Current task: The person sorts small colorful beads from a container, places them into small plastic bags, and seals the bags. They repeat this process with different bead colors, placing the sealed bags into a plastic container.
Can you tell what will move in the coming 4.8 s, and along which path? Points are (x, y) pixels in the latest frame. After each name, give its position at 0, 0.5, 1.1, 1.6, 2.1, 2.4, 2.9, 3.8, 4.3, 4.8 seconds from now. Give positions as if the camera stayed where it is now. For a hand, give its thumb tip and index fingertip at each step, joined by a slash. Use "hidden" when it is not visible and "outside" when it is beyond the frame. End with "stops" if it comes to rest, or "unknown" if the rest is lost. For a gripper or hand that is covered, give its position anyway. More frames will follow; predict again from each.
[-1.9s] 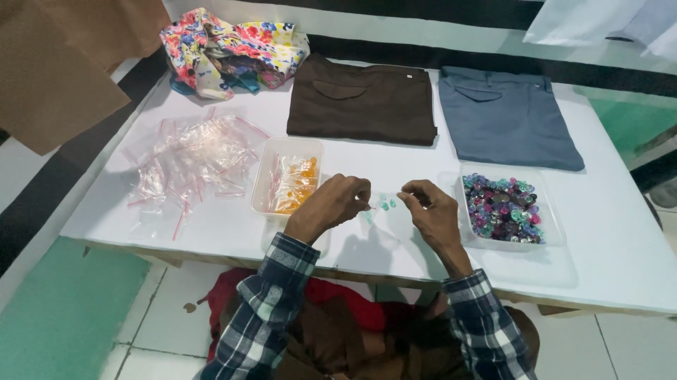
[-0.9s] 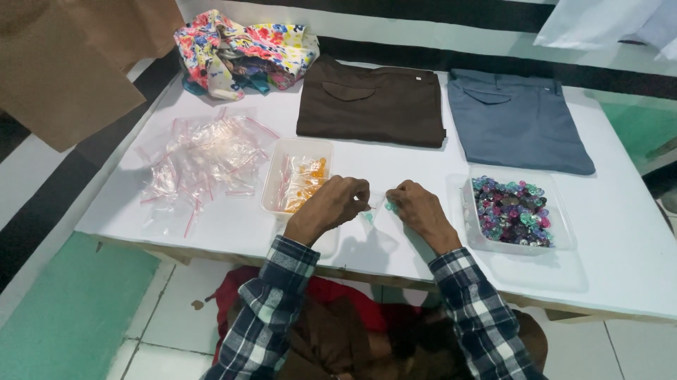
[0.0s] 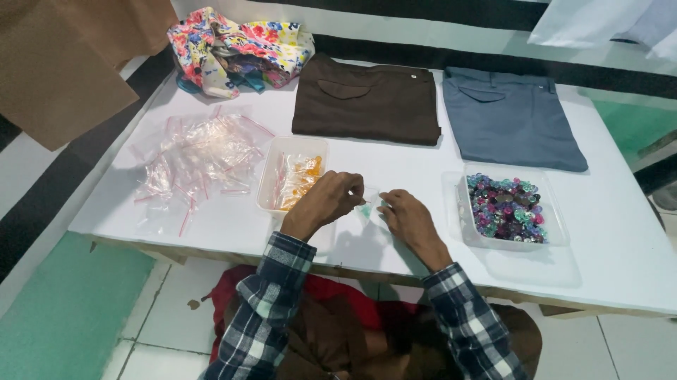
small clear zip bag of green beads: (367, 206) (370, 210) (377, 206) (391, 218) (395, 230) (396, 232) (383, 221) (369, 234) (353, 206) (307, 184)
small green beads: (383, 204) (379, 187) (386, 209) (392, 228) (396, 239) (397, 239) (381, 232) (369, 246) (344, 217) (298, 192)
clear plastic tub with bagged orange beads: (293, 174) (293, 174) (293, 174) (293, 174) (293, 174) (293, 174) (293, 174) (293, 174) (293, 174) (283, 156)
left hand: (359, 203)/(360, 199) (365, 204)/(364, 200) (377, 205)/(378, 191) (399, 215)/(388, 208) (399, 226)/(397, 215) (396, 228)/(395, 224) (374, 214)/(373, 213) (368, 216)/(367, 212) (344, 216)/(341, 204) (288, 185)/(282, 169)
right hand: (384, 207)/(382, 198) (380, 187)/(379, 177) (388, 204)/(383, 195) (403, 212)/(404, 196) (402, 222)/(397, 216) (399, 225)/(395, 221) (388, 232)/(387, 207) (369, 217)/(363, 211) (373, 196)/(372, 189) (324, 180)/(323, 179)

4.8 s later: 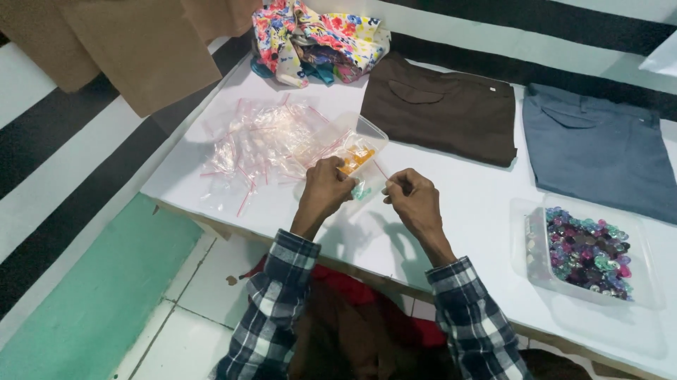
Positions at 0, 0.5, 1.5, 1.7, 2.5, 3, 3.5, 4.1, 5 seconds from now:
small clear zip bag of green beads: (369, 186) (366, 184) (371, 172) (374, 173) (379, 168) (368, 164) (369, 169) (360, 171) (362, 174)
small green beads: (360, 192) (365, 188) (367, 172) (370, 175) (377, 165) (365, 162) (365, 166) (355, 169) (357, 171)
clear plastic tub with bagged orange beads: (349, 153) (356, 155) (372, 181) (372, 181) (377, 180) (373, 182) (374, 184) (365, 186) (362, 186)
left hand: (350, 183)/(345, 166) (354, 180)/(355, 172) (356, 184)/(358, 174) (356, 182)/(359, 173) (356, 174)/(358, 172) (355, 180)/(362, 167) (350, 183)/(364, 175) (340, 191)/(355, 178) (342, 184)/(350, 181)
right hand: (389, 185)/(387, 183) (382, 178)/(382, 178) (393, 170)/(397, 154) (397, 170)/(401, 158) (391, 180)/(390, 173) (389, 180)/(381, 165) (390, 184)/(390, 183) (380, 185)/(373, 178) (384, 189)/(371, 182)

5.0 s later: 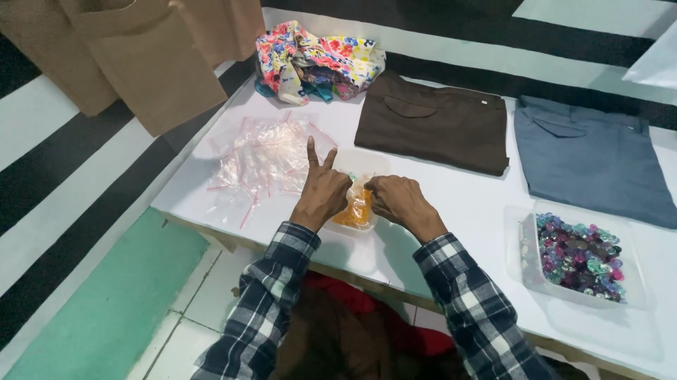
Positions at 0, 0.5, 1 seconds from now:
left hand: (339, 191)/(347, 189) (338, 193)/(347, 191) (406, 186)/(414, 176)
right hand: (378, 195)/(366, 189) (374, 193)/(370, 190) (431, 191)/(433, 179)

